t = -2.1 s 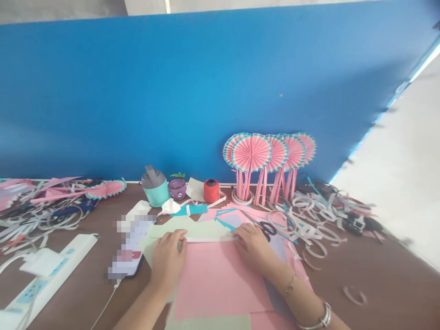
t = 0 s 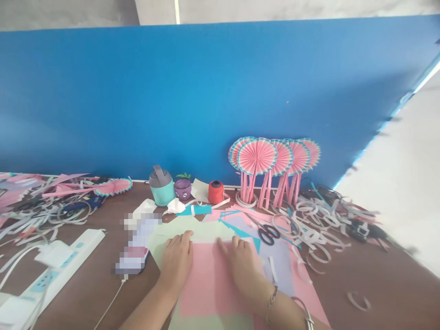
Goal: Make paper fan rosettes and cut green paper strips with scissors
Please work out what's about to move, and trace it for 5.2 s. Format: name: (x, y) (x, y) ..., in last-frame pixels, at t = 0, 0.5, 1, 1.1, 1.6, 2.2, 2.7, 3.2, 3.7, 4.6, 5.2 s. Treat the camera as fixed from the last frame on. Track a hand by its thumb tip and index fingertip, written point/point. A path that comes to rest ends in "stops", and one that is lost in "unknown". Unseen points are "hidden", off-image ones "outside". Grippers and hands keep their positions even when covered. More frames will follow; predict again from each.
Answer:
pink paper sheet: (217, 277) (215, 277) (219, 276) (222, 276) (221, 276) (223, 275) (224, 259) (232, 250) (226, 253) (241, 267) (241, 271)
white double-sided tape strip: (213, 240) (213, 240) (218, 240) (220, 240) (219, 240) (221, 240) (221, 226) (228, 218) (228, 222) (245, 231) (247, 233)
left hand: (185, 242)/(193, 236) (185, 245)/(193, 238) (207, 259)/(214, 240) (214, 268)/(219, 244) (212, 268)/(210, 244) (197, 246)/(198, 237) (200, 233)/(200, 233) (204, 212)/(204, 226) (202, 216)/(199, 229) (216, 233)/(216, 238) (218, 237)/(221, 243)
right hand: (236, 261)/(219, 241) (222, 269)/(211, 242) unknown

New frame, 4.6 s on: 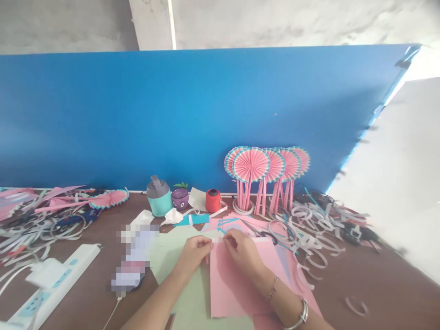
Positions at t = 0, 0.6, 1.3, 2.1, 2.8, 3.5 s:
right hand: (230, 241)/(226, 245) (226, 245)/(220, 250) (225, 248)/(220, 253) stops

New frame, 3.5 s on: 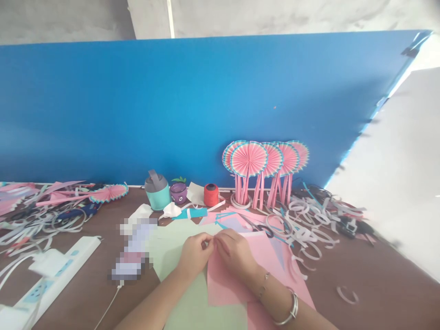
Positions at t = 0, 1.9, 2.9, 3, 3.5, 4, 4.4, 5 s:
pink paper sheet: (236, 276) (227, 255) (227, 254) stops
white double-sided tape strip: (241, 235) (297, 205) hidden hidden hidden hidden hidden hidden
white double-sided tape strip: hidden hidden (230, 217) (221, 224) (213, 224) (213, 219) (216, 218) (217, 214)
left hand: (211, 242)/(216, 247) (193, 235)/(194, 239) (207, 233)/(208, 216) (210, 235)/(210, 216) (208, 234)/(210, 234) (184, 214)/(182, 216) (184, 214)/(179, 213) (183, 214)/(173, 207)
right hand: (222, 240)/(216, 246) (304, 204)/(306, 205) (240, 225)/(238, 228) (233, 232)/(231, 237) (225, 236)/(222, 243) (244, 221)/(250, 233) (253, 221)/(263, 231) (255, 215)/(257, 221)

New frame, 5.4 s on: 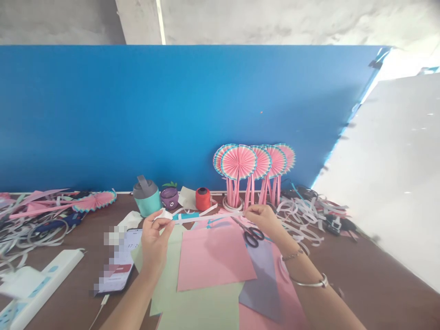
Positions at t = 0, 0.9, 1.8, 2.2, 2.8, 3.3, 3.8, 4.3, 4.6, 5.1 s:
white double-sided tape strip: (208, 217) (214, 215) (209, 244) (214, 273) (213, 278) stops
left hand: (173, 222)/(162, 213) (160, 220)/(145, 212) (175, 241)/(170, 237) (176, 273)/(177, 264) (176, 282)/(182, 270) stops
right hand: (246, 215)/(248, 221) (273, 217)/(272, 221) (241, 245)/(241, 248) (250, 269)/(237, 248) (253, 271)/(242, 260) (255, 274)/(243, 263) stops

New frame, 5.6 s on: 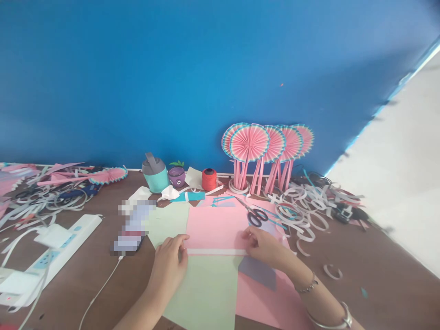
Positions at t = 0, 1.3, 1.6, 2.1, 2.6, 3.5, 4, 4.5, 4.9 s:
pink paper sheet: (218, 229) (218, 230) (219, 230) (217, 223) (233, 185) (246, 198) (247, 198) (250, 200) (246, 208)
white double-sided tape strip: (217, 251) (218, 252) (219, 251) (216, 245) (246, 206) (255, 218) (253, 218) (254, 215) (255, 223)
left hand: (181, 250)/(189, 240) (176, 244)/(181, 238) (180, 235)/(182, 230) (197, 222)/(196, 223) (216, 200)/(219, 198) (225, 220)/(225, 228) (227, 224)/(225, 209) (226, 221)/(224, 228) (229, 224)/(228, 233)
right hand: (255, 252)/(245, 241) (258, 241)/(265, 248) (257, 240)/(264, 248) (258, 237)/(265, 244) (243, 221)/(235, 222) (241, 211)/(242, 223) (243, 210)/(240, 220) (239, 212)/(237, 234) (232, 226)/(227, 229)

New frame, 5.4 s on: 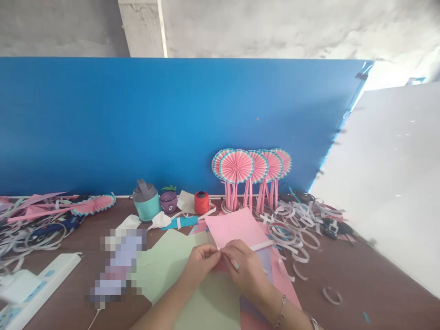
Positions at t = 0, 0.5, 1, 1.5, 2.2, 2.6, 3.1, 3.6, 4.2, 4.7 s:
pink paper sheet: (238, 230) (235, 230) (235, 229) (235, 229) (237, 231) (224, 224) (209, 244) (208, 243) (211, 240) (210, 238)
white double-sided tape strip: (249, 247) (248, 248) (249, 247) (248, 247) (245, 249) (283, 220) (283, 218) hidden hidden hidden
left hand: (225, 252)/(224, 260) (222, 254)/(224, 262) (221, 257)/(223, 266) (220, 258)/(224, 268) (219, 256)/(221, 265) (199, 238)/(199, 244) (177, 260)/(176, 266) (177, 260)/(175, 267) (178, 248)/(179, 245) (174, 245)/(175, 242)
right hand: (227, 254)/(219, 257) (227, 254)/(220, 256) (227, 254)/(224, 261) (226, 254)/(223, 263) (237, 244)/(234, 248) (304, 216)/(306, 220) (280, 220)/(282, 219) (272, 252)/(269, 252) (248, 262)/(250, 275) (246, 260)/(246, 271)

